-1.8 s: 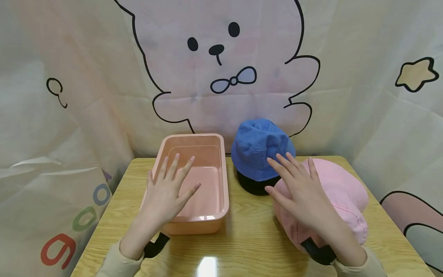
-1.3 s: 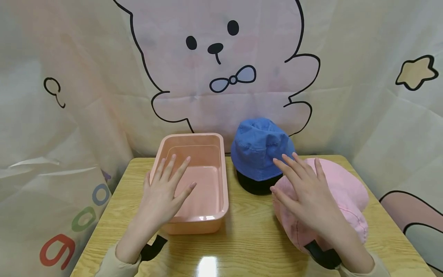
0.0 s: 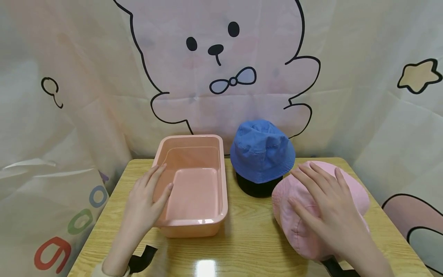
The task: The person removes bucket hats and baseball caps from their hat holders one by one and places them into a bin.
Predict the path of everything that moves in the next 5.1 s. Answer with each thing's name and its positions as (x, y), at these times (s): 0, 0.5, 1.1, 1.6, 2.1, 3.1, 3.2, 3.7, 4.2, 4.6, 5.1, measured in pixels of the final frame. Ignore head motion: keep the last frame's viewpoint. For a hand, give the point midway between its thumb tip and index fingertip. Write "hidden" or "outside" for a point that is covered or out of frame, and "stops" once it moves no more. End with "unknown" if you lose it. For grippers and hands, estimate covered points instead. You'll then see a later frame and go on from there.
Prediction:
pink bucket hat: (320, 208) (320, 208) (320, 208) (320, 208) (320, 208) (320, 208) (320, 208) (320, 208) (320, 208) (320, 208) (308, 205)
left hand: (171, 175) (162, 177) (153, 179) (148, 181) (146, 183) (143, 187) (144, 188) (145, 192) stops
right hand: (294, 187) (302, 195) (309, 201) (313, 206) (319, 212) (330, 222) (331, 222) (332, 222) (331, 220) (331, 219) (333, 216)

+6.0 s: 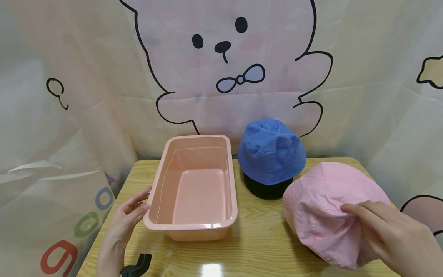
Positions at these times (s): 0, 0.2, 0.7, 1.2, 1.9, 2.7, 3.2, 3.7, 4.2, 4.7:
pink bucket hat: (333, 213) (333, 212) (333, 212) (335, 212) (337, 210) (340, 205) (335, 200) (323, 197) (309, 193) (293, 187)
right hand: (358, 218) (361, 215) (363, 205) (368, 196) (378, 191) (381, 180) (375, 172) (362, 166) (340, 159) (322, 150)

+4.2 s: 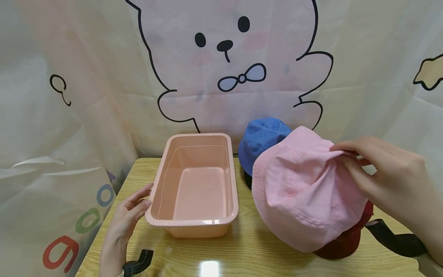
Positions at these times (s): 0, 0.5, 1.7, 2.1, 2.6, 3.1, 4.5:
pink bucket hat: (309, 190) (294, 184) (253, 173) (239, 165) (223, 164) (211, 165) (193, 167)
right hand: (340, 157) (323, 148) (279, 128) (264, 122) (246, 120) (231, 123) (206, 130)

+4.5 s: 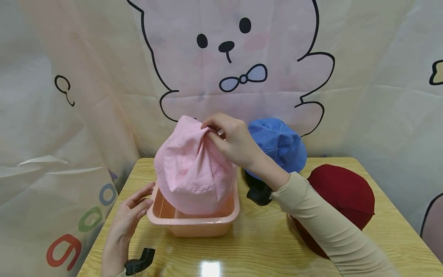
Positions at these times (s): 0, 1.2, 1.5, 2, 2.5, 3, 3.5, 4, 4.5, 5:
pink bucket hat: (195, 167) (191, 174) (195, 178) (199, 182) (201, 185) (201, 187) stops
right hand: (207, 130) (204, 146) (210, 148) (211, 154) (210, 159) (209, 165) (210, 166) (211, 166) (214, 167) (219, 168)

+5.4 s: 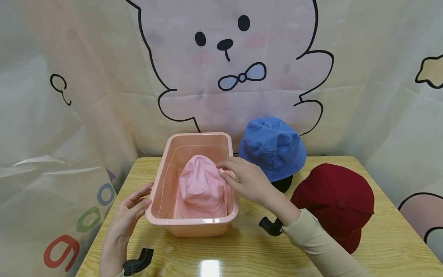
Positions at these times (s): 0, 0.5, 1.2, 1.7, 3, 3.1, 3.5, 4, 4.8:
right hand: (222, 172) (229, 178) (245, 189) (260, 191) (307, 200) (310, 200) (319, 201) (330, 200) (336, 200)

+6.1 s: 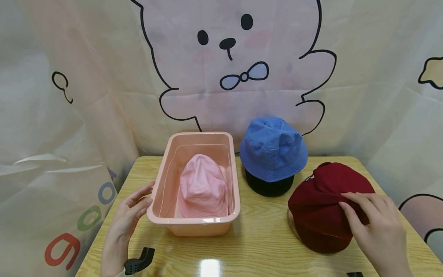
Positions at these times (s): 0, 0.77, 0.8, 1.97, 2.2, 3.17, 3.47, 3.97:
dark red baseball cap: (330, 206) (333, 207) (333, 207) (335, 203) (338, 202) (362, 201) (365, 199) (358, 195)
right hand: (348, 203) (357, 200) (358, 200) (367, 174) (374, 170) (406, 169) (408, 163) (401, 160)

